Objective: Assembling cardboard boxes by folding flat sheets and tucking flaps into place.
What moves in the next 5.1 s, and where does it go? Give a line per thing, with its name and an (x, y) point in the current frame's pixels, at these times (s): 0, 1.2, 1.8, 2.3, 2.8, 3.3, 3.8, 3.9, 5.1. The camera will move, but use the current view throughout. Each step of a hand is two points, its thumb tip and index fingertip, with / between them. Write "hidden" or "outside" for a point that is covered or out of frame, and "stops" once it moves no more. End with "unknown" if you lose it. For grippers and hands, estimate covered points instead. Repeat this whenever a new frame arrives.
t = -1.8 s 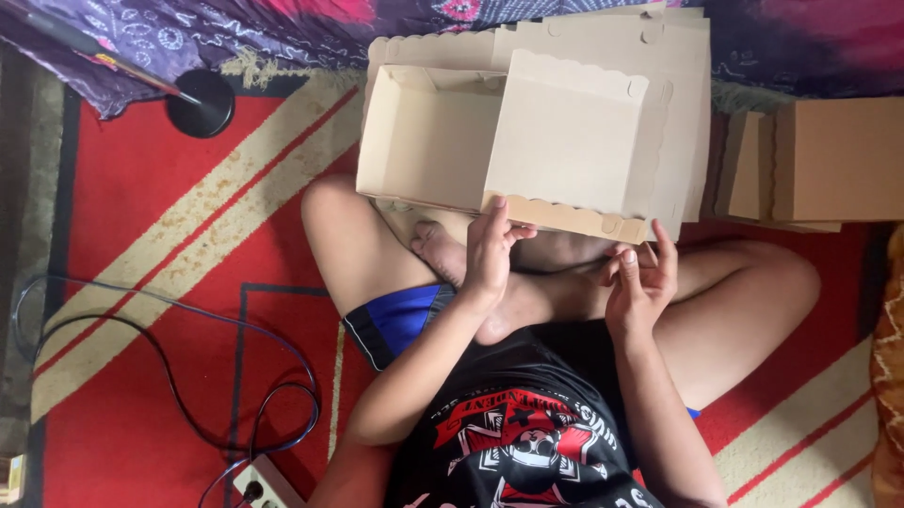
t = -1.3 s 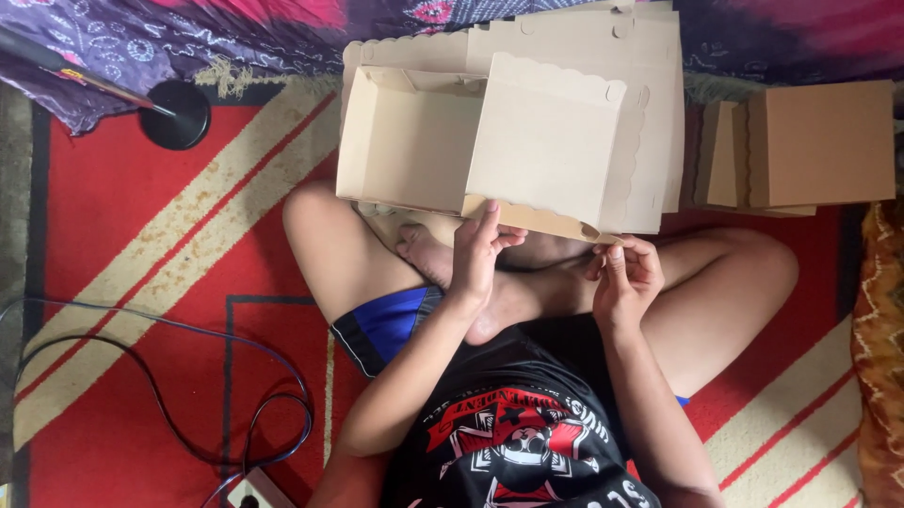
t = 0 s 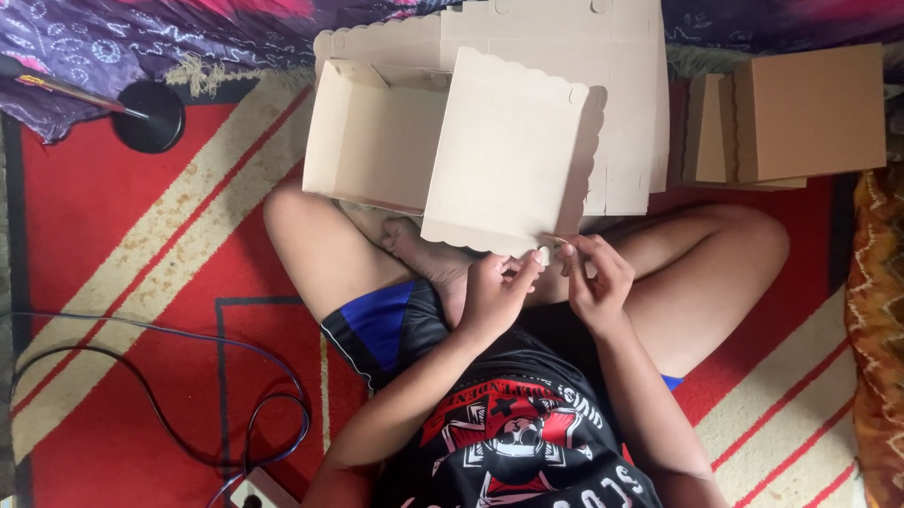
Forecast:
right hand: (566, 242)/(561, 243) (551, 245)/(548, 248) (546, 243)/(541, 240) (544, 245)/(541, 243) (548, 247)/(543, 246) (546, 246)/(538, 239) (545, 243)/(542, 238) (547, 243)/(541, 238) (548, 239)/(537, 244)

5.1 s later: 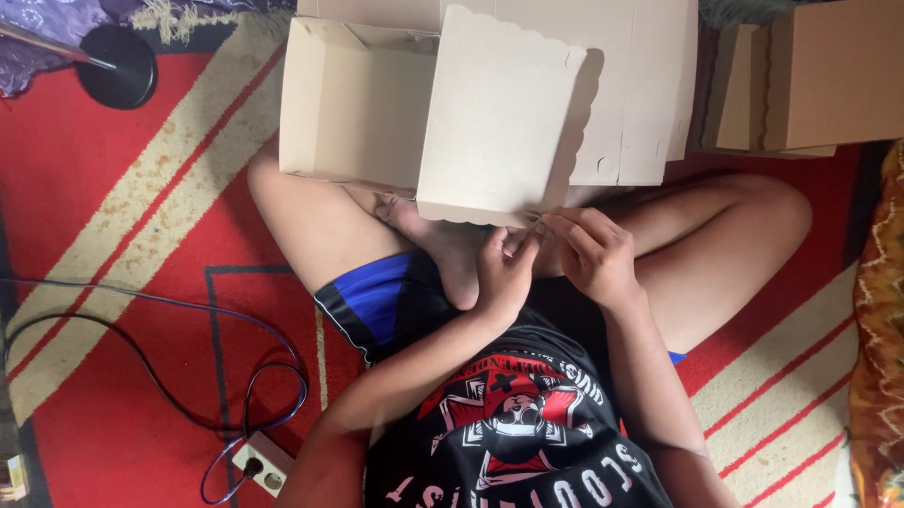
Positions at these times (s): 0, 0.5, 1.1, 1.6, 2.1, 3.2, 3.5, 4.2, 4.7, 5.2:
cardboard box with scalloped lid: (434, 113) (435, 112) (435, 112) (432, 112) (432, 113) (425, 120) (425, 121) (425, 125) (426, 141) (446, 187)
left hand: (536, 232)/(532, 229) (545, 225)/(542, 230) (545, 229)/(543, 232) (548, 229)/(549, 230) (542, 222)/(545, 235) (528, 223)/(530, 233) (537, 226)/(525, 239) (539, 236)/(531, 239) (536, 241)/(542, 245) (549, 281)/(568, 293)
right hand: (558, 217)/(545, 222) (558, 214)/(541, 219) (552, 214)/(543, 221) (553, 219)/(538, 229) (556, 215)/(548, 216) (545, 222)/(548, 217) (541, 225)/(544, 222) (573, 218)/(572, 216) (576, 205)/(572, 202) (589, 210)/(580, 190)

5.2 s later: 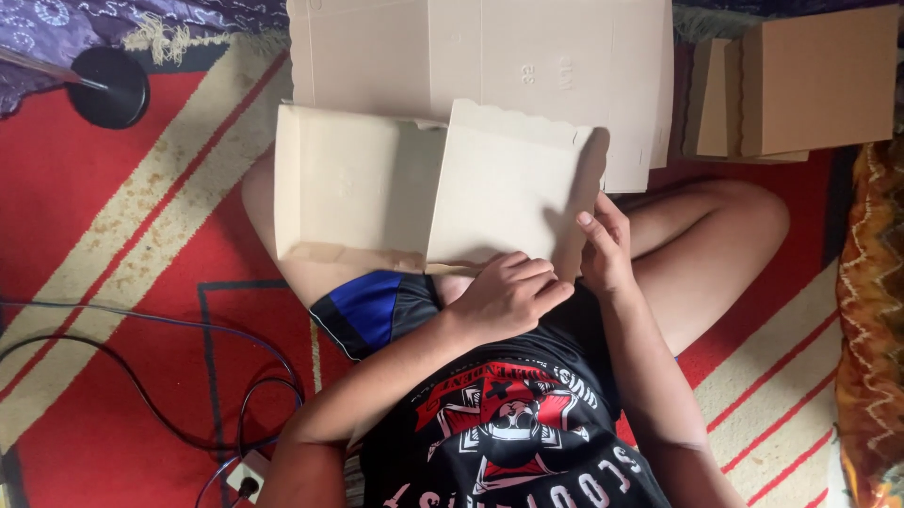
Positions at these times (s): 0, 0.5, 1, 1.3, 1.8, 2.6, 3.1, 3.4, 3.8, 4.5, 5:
cardboard box with scalloped lid: (438, 192) (482, 170) (486, 168) (474, 151) (470, 118) (458, 111) (452, 111) (451, 111) (457, 114) (452, 111) (444, 110)
left hand: (541, 280)/(560, 291) (580, 285)/(586, 281) (498, 279)/(495, 272) (499, 243)/(473, 244) (473, 170)/(432, 142) (564, 244)/(551, 232) (552, 236)/(536, 237) (561, 247)/(563, 230) (570, 259)/(549, 258) (540, 259)/(538, 265) (534, 236)/(528, 237)
right hand: (578, 210)/(568, 192) (624, 205)/(628, 170) (625, 203)/(653, 164) (594, 230)/(660, 175) (591, 234)/(607, 205) (558, 232)/(564, 218) (534, 255)/(543, 234) (561, 239)/(572, 216) (558, 225)/(558, 224) (544, 210)/(543, 221) (549, 228)/(561, 202)

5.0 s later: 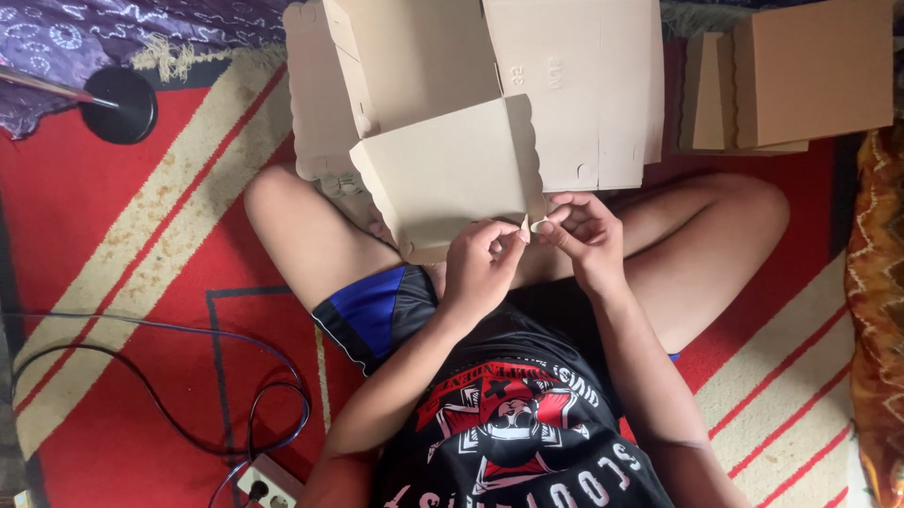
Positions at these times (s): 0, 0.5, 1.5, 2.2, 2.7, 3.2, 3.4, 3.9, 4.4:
cardboard box with scalloped lid: (434, 113) (433, 113) (431, 112) (425, 114) (422, 112) (440, 126) (433, 129) (429, 129) (458, 176)
left hand: (526, 234)/(521, 236) (532, 235)/(526, 235) (529, 236)/(526, 235) (524, 227)/(522, 215) (527, 218)/(520, 213) (545, 243)/(547, 248) (556, 255)/(553, 238) (539, 260)/(537, 248) (542, 322)/(531, 331)
right hand: (543, 226)/(554, 199) (537, 230)/(552, 203) (535, 228)/(551, 205) (536, 229)/(535, 222) (531, 235)/(531, 214) (535, 256)/(548, 230) (532, 270)/(549, 230) (517, 277)/(534, 240) (539, 254)/(536, 231)

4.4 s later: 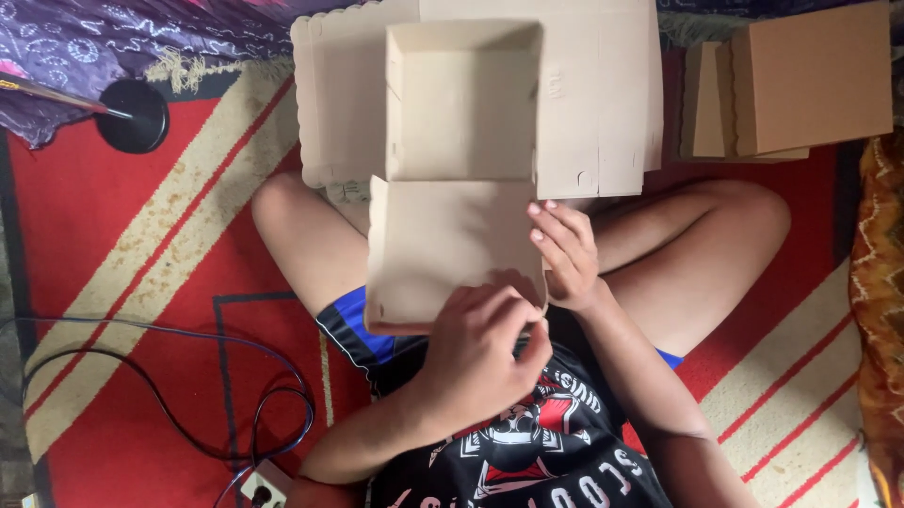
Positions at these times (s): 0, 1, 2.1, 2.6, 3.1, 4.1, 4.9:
cardboard box with scalloped lid: (459, 178) (493, 100) (493, 156) (482, 122) (482, 115) (485, 154) (517, 206)
left hand: (541, 320)/(530, 329) (439, 161)/(399, 133) (433, 203)/(411, 195) (427, 156)/(401, 141) (425, 47)/(408, 35) (453, 173)/(408, 132) (460, 263)/(425, 197)
right hand: (539, 255)/(536, 232) (575, 131)/(573, 102) (566, 205)/(588, 167) (558, 152)/(572, 118) (542, 73)/(557, 45) (546, 168)/(570, 118) (578, 235)/(595, 173)

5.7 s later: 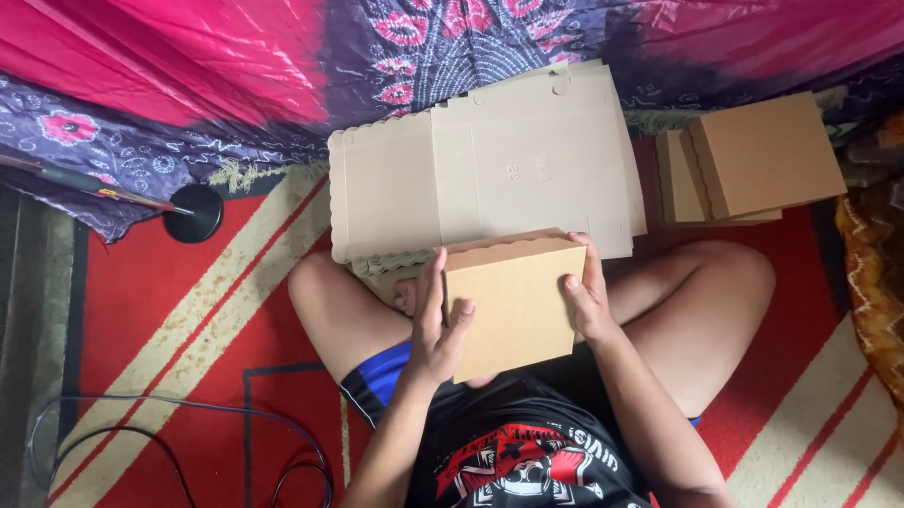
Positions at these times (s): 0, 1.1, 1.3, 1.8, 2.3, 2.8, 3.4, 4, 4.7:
cardboard box with scalloped lid: (511, 303) (530, 289) (542, 273) (485, 237) (516, 228) (774, 121) (773, 139) (786, 126) (788, 135)
left hand: (469, 302)/(439, 251) (501, 306)/(466, 248) (507, 314)/(480, 253) (443, 278)/(411, 238) (517, 311)/(470, 253) (498, 316)/(496, 289) (642, 263)/(638, 226) (744, 128)/(707, 123) (779, 148)/(705, 158)
right hand: (569, 276)/(570, 230) (589, 252)/(585, 217) (602, 246)/(601, 209) (545, 272)/(560, 223) (586, 240)/(590, 199) (804, 190)/(837, 188) (808, 200)/(892, 189) (879, 139)/(868, 139) (870, 161)/(837, 166)

